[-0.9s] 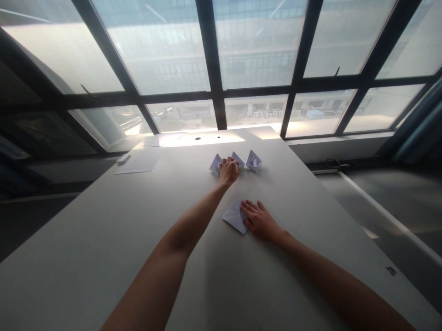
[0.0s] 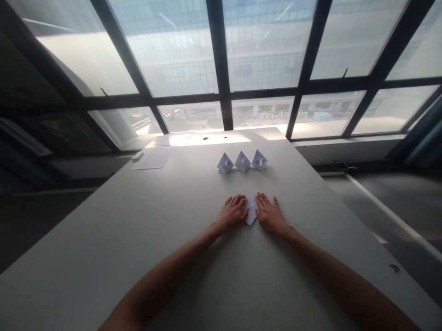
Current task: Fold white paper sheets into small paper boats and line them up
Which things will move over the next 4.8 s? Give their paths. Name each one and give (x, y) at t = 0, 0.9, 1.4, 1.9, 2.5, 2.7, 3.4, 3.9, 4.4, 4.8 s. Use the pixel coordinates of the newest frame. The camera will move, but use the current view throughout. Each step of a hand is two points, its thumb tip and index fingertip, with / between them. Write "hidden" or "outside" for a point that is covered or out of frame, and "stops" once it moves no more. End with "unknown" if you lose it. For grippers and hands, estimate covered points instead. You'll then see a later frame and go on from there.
left hand: (248, 211)/(249, 199) (238, 217)/(239, 201) (241, 220)/(247, 210) (239, 217)/(247, 209) (238, 212)/(243, 208) (237, 210)/(242, 208) (240, 213)/(246, 203) (246, 223)/(246, 202) stops

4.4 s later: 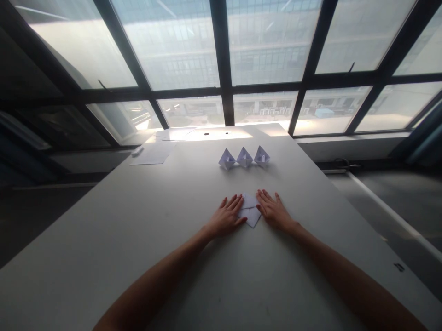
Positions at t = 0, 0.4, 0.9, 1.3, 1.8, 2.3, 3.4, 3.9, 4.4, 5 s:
left hand: (247, 219)/(246, 198) (247, 219)/(246, 198) (247, 220)/(247, 199) (246, 214)/(246, 202) (237, 207)/(247, 201) (248, 222)/(247, 199) (245, 214)/(243, 199) (241, 209)/(241, 195) (248, 222)/(246, 201) (243, 220)/(248, 202)
right hand: (257, 205)/(255, 194) (254, 212)/(248, 197) (253, 221)/(247, 199) (254, 210)/(248, 203) (259, 207)/(244, 202) (244, 218)/(242, 200) (247, 215)/(247, 200) (248, 215)/(247, 200) (253, 210)/(258, 195) (245, 218)/(244, 202)

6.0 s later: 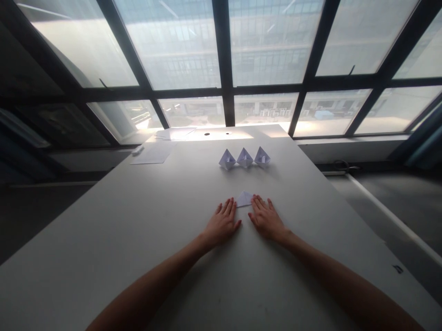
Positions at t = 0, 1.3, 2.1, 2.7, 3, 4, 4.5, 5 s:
white folded paper boat: (244, 200) (245, 202) (246, 202) (250, 202) (248, 205) (248, 208) stops
left hand: (242, 220)/(238, 203) (241, 211)/(243, 206) (242, 210)/(243, 206) (242, 209)/(245, 204) (240, 206)/(242, 194) (245, 214)/(248, 201) (244, 215)/(249, 202) (243, 211)/(249, 204)
right hand: (250, 213)/(251, 199) (253, 210)/(248, 204) (255, 209)/(250, 200) (259, 206)/(253, 196) (257, 203)/(253, 194) (249, 213)/(245, 203) stops

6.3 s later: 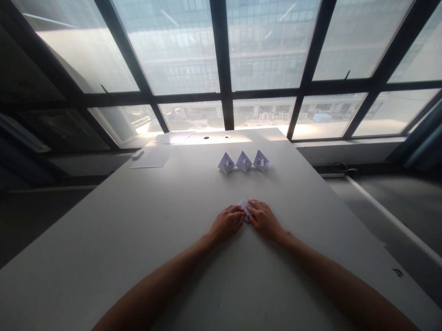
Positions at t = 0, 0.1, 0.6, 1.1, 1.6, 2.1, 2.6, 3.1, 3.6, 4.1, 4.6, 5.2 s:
white folded paper boat: (244, 210) (244, 210) (245, 210) (244, 210) (244, 210) (246, 208) (249, 210) (246, 218) (246, 220) (245, 208) (242, 201) (236, 210)
left hand: (243, 217)/(249, 215) (243, 217)/(249, 215) (243, 217)/(249, 216) (243, 217)/(249, 216) (243, 217)/(248, 216) (242, 218)/(249, 213) (244, 217)/(248, 208) (246, 215)/(244, 218) (244, 210)/(241, 220) (235, 201)/(237, 206) (224, 196)/(226, 197) (237, 205)/(236, 201)
right hand: (249, 215)/(245, 206) (249, 215)/(245, 206) (249, 215)/(245, 206) (249, 215)/(245, 206) (249, 215)/(245, 206) (250, 215)/(247, 204) (253, 210)/(251, 198) (248, 210)/(247, 210) (248, 211)/(254, 218) (255, 202)/(256, 207) (261, 197)/(261, 198) (247, 219)/(246, 218)

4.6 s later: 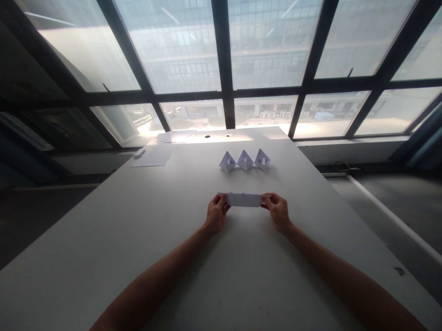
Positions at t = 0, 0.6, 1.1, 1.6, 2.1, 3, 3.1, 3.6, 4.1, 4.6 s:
white folded paper boat: (244, 200) (237, 208) (243, 216) (243, 221) (243, 216) (244, 211) (243, 210) (241, 209) (246, 209) (247, 206)
left hand: (226, 194)/(227, 195) (238, 203)/(237, 199) (245, 209)/(245, 208) (237, 200)/(239, 201) (238, 203)/(244, 205) (239, 204)/(244, 205) (238, 203)/(243, 205) (235, 200)/(239, 201) (241, 204)/(239, 195) (246, 207)/(244, 203)
right hand: (262, 196)/(263, 196) (248, 217)/(247, 216) (246, 216)/(253, 224) (247, 221)/(256, 227) (247, 218)/(253, 225) (246, 218)/(249, 223) (245, 222)/(251, 225) (246, 223)/(249, 228) (249, 214)/(247, 215) (247, 210)/(245, 201)

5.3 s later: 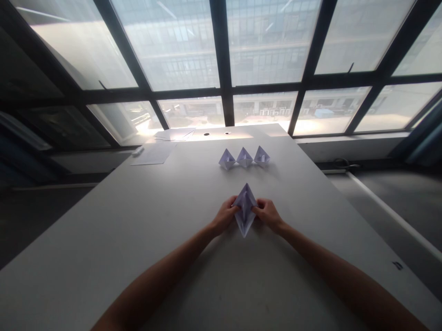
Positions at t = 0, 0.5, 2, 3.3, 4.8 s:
white folded paper boat: (246, 210) (247, 210) (247, 213) (247, 205) (276, 154)
left hand: (243, 208)/(245, 201) (242, 213)/(246, 205) (242, 207)/(244, 208) (228, 197)/(232, 193) (231, 199)/(235, 195)
right hand: (250, 207)/(254, 210) (253, 211)/(253, 204) (251, 207)/(251, 200) (251, 207)/(254, 211) (280, 149)/(279, 150)

